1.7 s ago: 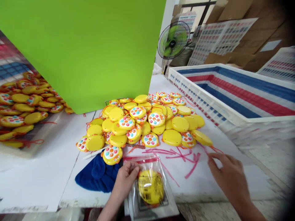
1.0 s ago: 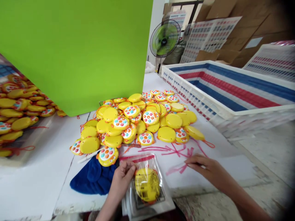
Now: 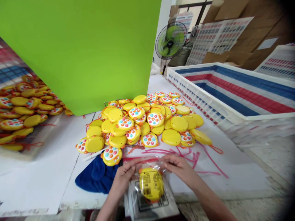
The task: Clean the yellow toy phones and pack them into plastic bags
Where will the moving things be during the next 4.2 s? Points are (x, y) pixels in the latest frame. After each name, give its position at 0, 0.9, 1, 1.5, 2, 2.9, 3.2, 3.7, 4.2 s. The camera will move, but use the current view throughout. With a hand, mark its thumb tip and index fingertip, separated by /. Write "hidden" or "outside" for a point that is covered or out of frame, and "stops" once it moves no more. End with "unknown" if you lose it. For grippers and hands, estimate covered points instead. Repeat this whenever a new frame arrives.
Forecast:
yellow toy phone: (152, 184) (217, 94) (234, 84) hidden hidden hidden hidden hidden hidden
clear plastic bag: (150, 183) (219, 95) (233, 85) hidden hidden hidden hidden hidden hidden
yellow toy phone: (171, 138) (171, 138) (171, 138) (168, 139) (164, 160) (150, 154) (144, 160) (145, 169) (150, 193)
left hand: (137, 167)/(140, 163) (143, 169)/(142, 173) (143, 169)/(143, 169) (145, 170)/(144, 170) (145, 170)/(141, 154) (145, 171)/(148, 169) (146, 171)/(146, 173) (142, 167)/(142, 170) (140, 170)/(139, 165)
right hand: (164, 163)/(160, 163) (213, 131)/(212, 125) (195, 132)/(198, 125) (167, 142)/(176, 130) (169, 161)/(160, 155) (154, 152)/(150, 142) (142, 151)/(136, 147) (154, 153)/(149, 151) (155, 159)/(149, 150)

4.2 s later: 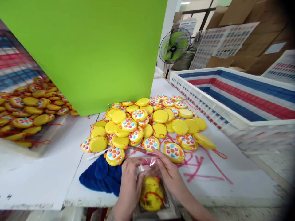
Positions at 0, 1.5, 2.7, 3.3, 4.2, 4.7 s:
yellow toy phone: (151, 193) (154, 183) (154, 183) (152, 182) (153, 181) (156, 182)
clear plastic bag: (151, 189) (154, 183) (154, 183) (152, 183) (154, 183) (155, 181)
pink peel-off strip: (147, 162) (209, 155) (193, 176) hidden hidden hidden
left hand: (142, 170)/(141, 165) (143, 166)/(142, 163) (144, 167)/(143, 170) (136, 169)/(138, 169) (140, 165)/(132, 171) (141, 165)/(137, 163)
right hand: (157, 160)/(151, 151) (213, 159)/(209, 150) (188, 157)/(184, 153) (165, 163)/(164, 165) (162, 162)/(159, 171) (159, 165)/(157, 160)

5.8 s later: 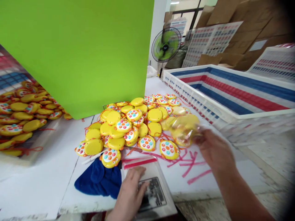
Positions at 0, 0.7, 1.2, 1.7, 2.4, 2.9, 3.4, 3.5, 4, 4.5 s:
yellow toy phone: (169, 149) (167, 147) (162, 162) (153, 159) (147, 155) (145, 170) (151, 197) (149, 192) (149, 186) (150, 184)
pink peel-off strip: (138, 160) (138, 160) (138, 160) hidden hidden hidden hidden (140, 161) (138, 164) (146, 156)
left hand: (145, 182)/(146, 170) (142, 170)/(141, 171) (143, 172)/(139, 157) (142, 171)/(135, 156) (143, 171)/(146, 168) (139, 169)/(142, 168) (140, 171)/(145, 175) (139, 170)/(140, 167) (138, 167)/(140, 168) (138, 167)/(141, 160)
right hand: (203, 132)/(189, 126) (172, 152)/(164, 140) (163, 170)/(160, 155) (158, 162)/(160, 153) (151, 158)/(149, 147) (150, 150)/(147, 151) (151, 156)/(146, 150) (152, 156)/(147, 150) (147, 161)/(140, 152) (158, 152)/(153, 152)

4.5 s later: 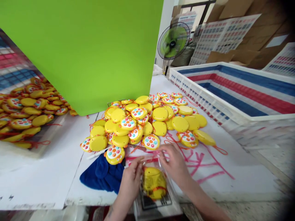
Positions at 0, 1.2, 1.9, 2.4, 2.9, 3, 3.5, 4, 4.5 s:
yellow toy phone: (154, 183) (153, 179) (153, 180) (234, 87) hidden hidden hidden hidden hidden
clear plastic bag: (154, 185) (153, 184) (153, 185) (233, 88) hidden hidden hidden hidden hidden
yellow toy phone: (180, 124) (180, 124) (180, 124) (180, 124) (174, 127) (176, 129) (148, 159) (148, 164) (149, 176)
left hand: (142, 165)/(145, 158) (138, 163)/(141, 158) (136, 164)/(137, 174) (146, 167)/(145, 163) (147, 169)/(146, 169) (147, 169)/(146, 170) (148, 162)/(141, 150) (134, 157)/(140, 161) (130, 168)/(133, 164)
right hand: (163, 151)/(158, 151) (165, 159)/(162, 153) (159, 160)/(162, 167) (189, 124)/(195, 116) (172, 129)/(178, 122) (174, 129)/(178, 125) (154, 162)/(152, 147) (155, 165)/(154, 149) (154, 172)/(149, 160)

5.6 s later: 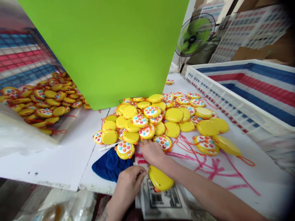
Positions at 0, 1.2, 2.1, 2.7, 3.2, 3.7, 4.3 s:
thin metal craft knife: hidden (182, 133) (186, 170) (183, 168) stops
left hand: (143, 172)/(146, 177) (170, 194)/(157, 161) stops
right hand: (145, 147)/(142, 146) (184, 138)/(179, 130) (167, 172)/(160, 170) stops

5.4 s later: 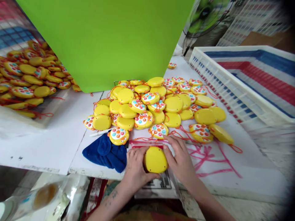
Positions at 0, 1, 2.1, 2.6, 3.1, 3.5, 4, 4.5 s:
yellow toy phone: (156, 160) (179, 169) (153, 151) (158, 173) (155, 171) (154, 175) (155, 168) (155, 168)
clear plastic bag: (156, 181) (156, 181) (158, 178) (160, 181) (159, 178) (162, 189) (159, 173) (159, 172)
thin metal craft knife: (160, 142) (188, 141) stops
pink peel-off strip: (147, 143) (147, 143) hidden hidden (151, 148) (161, 146) (172, 144) (226, 154)
left hand: (159, 179)/(149, 148) (152, 157)/(155, 149) (152, 155)/(155, 155) (152, 162)/(156, 164) (144, 152)/(143, 151) (148, 154)/(152, 149) (143, 150)/(147, 148) (147, 152)/(146, 149)
right hand: (166, 146)/(162, 137) (178, 163)/(171, 156) (165, 145)/(162, 140) (164, 149)/(162, 137) (169, 144)/(167, 134) (148, 150)/(141, 140) (190, 146)/(187, 144) (239, 159)/(238, 148)

